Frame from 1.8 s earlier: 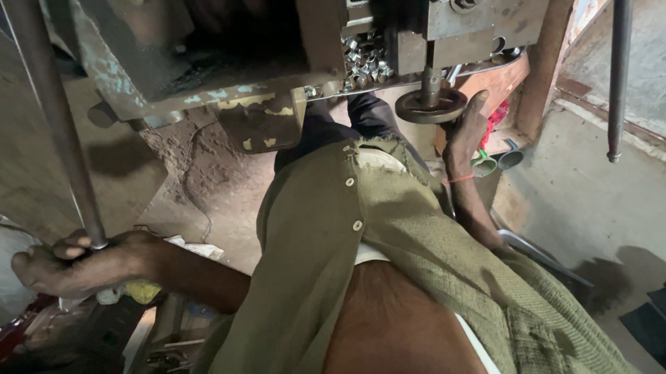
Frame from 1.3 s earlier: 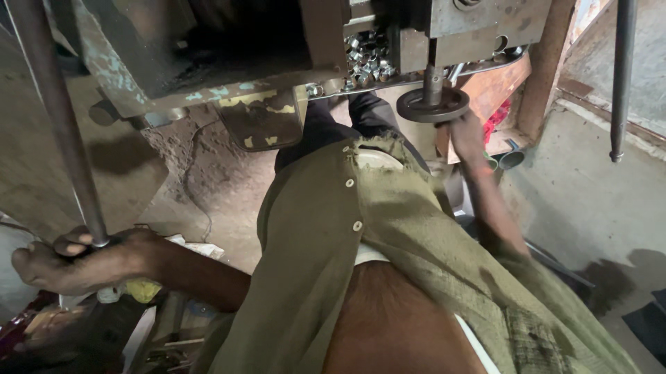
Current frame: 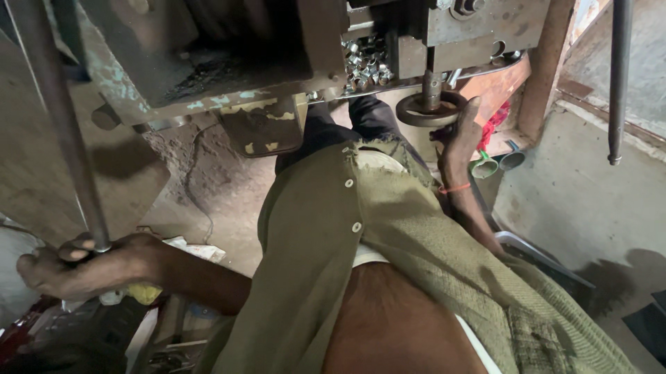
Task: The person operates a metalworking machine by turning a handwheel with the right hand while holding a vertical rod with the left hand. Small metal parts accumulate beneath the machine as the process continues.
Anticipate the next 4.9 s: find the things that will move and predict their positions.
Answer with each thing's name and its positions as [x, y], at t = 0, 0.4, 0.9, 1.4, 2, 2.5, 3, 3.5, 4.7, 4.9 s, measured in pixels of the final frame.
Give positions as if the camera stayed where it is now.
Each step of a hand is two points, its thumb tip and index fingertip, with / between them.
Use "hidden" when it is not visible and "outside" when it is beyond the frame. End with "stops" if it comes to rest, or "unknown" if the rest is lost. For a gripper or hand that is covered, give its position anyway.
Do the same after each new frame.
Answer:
round metal handwheel: [432, 108] [429, 109] [432, 106] [434, 105] [425, 102] [427, 100] [428, 103] [425, 104] [423, 104] [421, 100]
long steel lever rod: [65, 126] [65, 127] [84, 143] [83, 139] [46, 125] [42, 115] [46, 115] [47, 116] [52, 124] [40, 122]
left hand: [39, 282]/[23, 256] [39, 285]/[23, 259] [46, 268]/[40, 244] [66, 244]/[39, 256] [51, 282]/[15, 262] [23, 276]/[7, 254] [25, 269]/[14, 245] [23, 269]/[11, 251] [22, 278]/[8, 253] [20, 276]/[6, 255]
right hand: [475, 106]/[444, 101] [451, 107]/[433, 102] [427, 129]/[423, 125] [407, 126]/[405, 115] [452, 101]/[432, 97] [480, 91]/[443, 90] [434, 116]/[426, 120] [399, 113]/[407, 97] [427, 107]/[418, 102] [397, 108]/[401, 106]

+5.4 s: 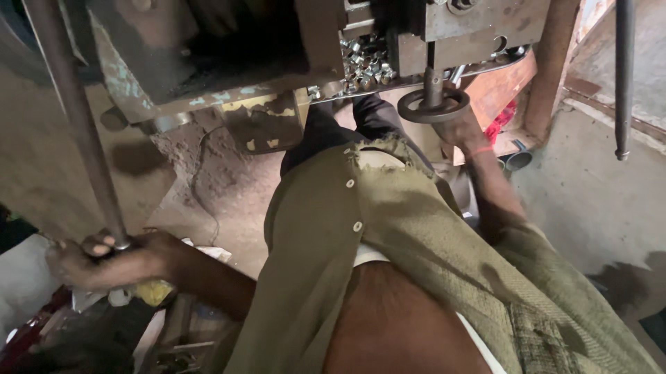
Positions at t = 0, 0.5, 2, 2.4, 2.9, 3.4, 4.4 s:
long steel lever rod: [81, 124] [76, 123] [71, 111] [62, 113] [65, 114] stops
left hand: [86, 253]/[52, 252] [46, 265]/[36, 247] [54, 264]/[42, 251] [37, 261]/[27, 244] [41, 260]/[28, 249] [44, 260]/[32, 244] [45, 258]/[31, 244]
right hand: [418, 109]/[414, 105] [438, 108]/[438, 97] [414, 110]/[417, 107] [421, 116]/[416, 105] [462, 101]/[437, 101] [467, 96]/[441, 93] [407, 114]/[411, 104]

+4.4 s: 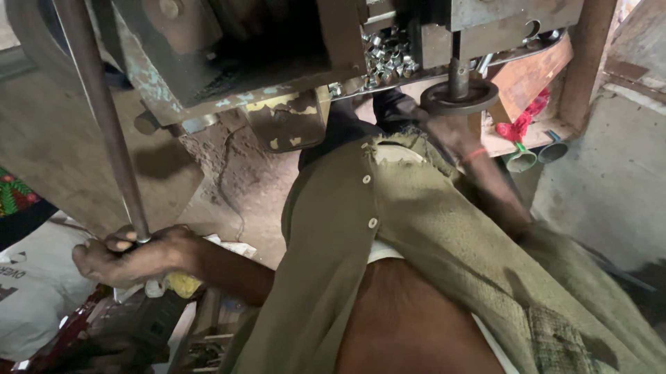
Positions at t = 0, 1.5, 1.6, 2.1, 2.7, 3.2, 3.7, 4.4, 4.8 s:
right hand: [430, 109]/[435, 99] [468, 99]/[462, 95] [456, 115]/[450, 112] [429, 112]/[434, 104] [481, 94]/[462, 97] [505, 85]/[472, 85] [463, 109]/[460, 95] [455, 108]/[453, 91] [487, 93]/[462, 105]

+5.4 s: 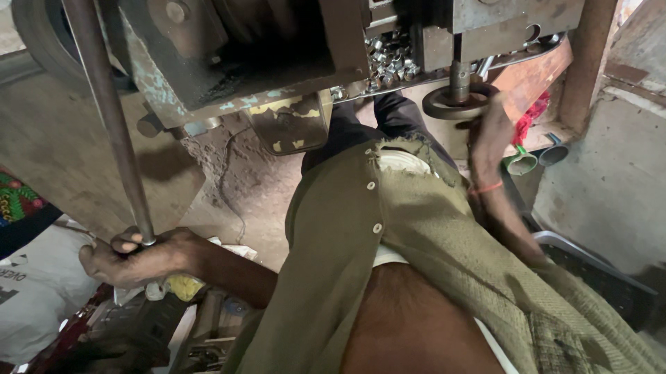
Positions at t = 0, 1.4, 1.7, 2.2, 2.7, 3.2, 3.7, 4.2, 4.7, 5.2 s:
left hand: [92, 259]/[82, 241] [91, 254]/[79, 243] [94, 257]/[80, 241] [94, 262]/[85, 240] [96, 259]/[84, 244] [94, 259]/[86, 246] [94, 258]/[83, 243] [94, 259]/[89, 241] [95, 259]/[89, 242] [107, 254]/[96, 243]
right hand: [486, 99]/[469, 92] [439, 118]/[439, 106] [515, 93]/[479, 90] [475, 99]/[458, 110] [450, 136]/[443, 132] [440, 120]/[442, 110] [461, 105]/[449, 108] [525, 86]/[482, 87] [465, 105]/[461, 102] [447, 104]/[445, 97]

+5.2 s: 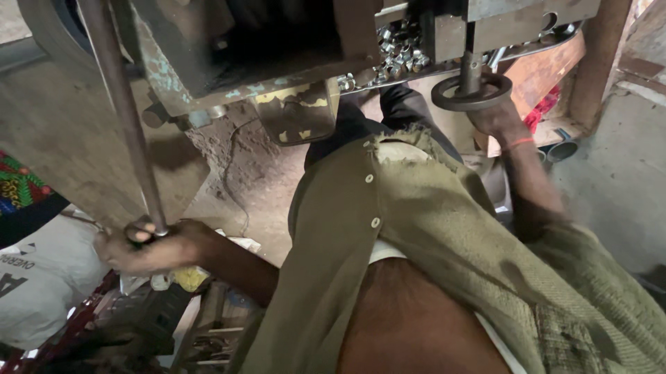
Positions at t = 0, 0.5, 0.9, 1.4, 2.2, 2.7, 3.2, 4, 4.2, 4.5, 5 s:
left hand: [109, 244]/[99, 233] [98, 246]/[93, 230] [100, 248]/[90, 235] [101, 249]/[92, 231] [136, 227]/[109, 242] [96, 250]/[88, 233] [104, 252]/[93, 232] [108, 242]/[96, 233] [97, 254]/[93, 229] [102, 250]/[92, 237] [98, 247]/[88, 233]
right hand: [453, 97]/[451, 91] [453, 107]/[454, 97] [524, 85]/[486, 81] [476, 96]/[468, 91] [454, 103]/[450, 96] [446, 107]/[455, 95] [526, 82]/[484, 82] [480, 109]/[474, 105] [444, 117]/[443, 115] [448, 102]/[443, 89] [445, 109]/[447, 97]

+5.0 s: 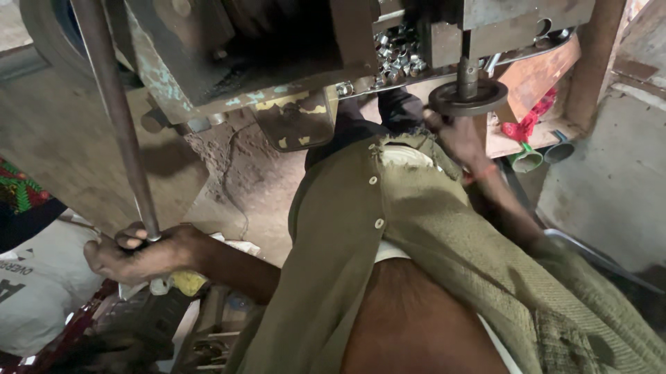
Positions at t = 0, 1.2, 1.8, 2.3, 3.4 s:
right hand: [445, 110]/[447, 97] [479, 106]/[472, 101] [435, 110]/[444, 106] [449, 103]/[447, 102] [481, 107]/[477, 97]

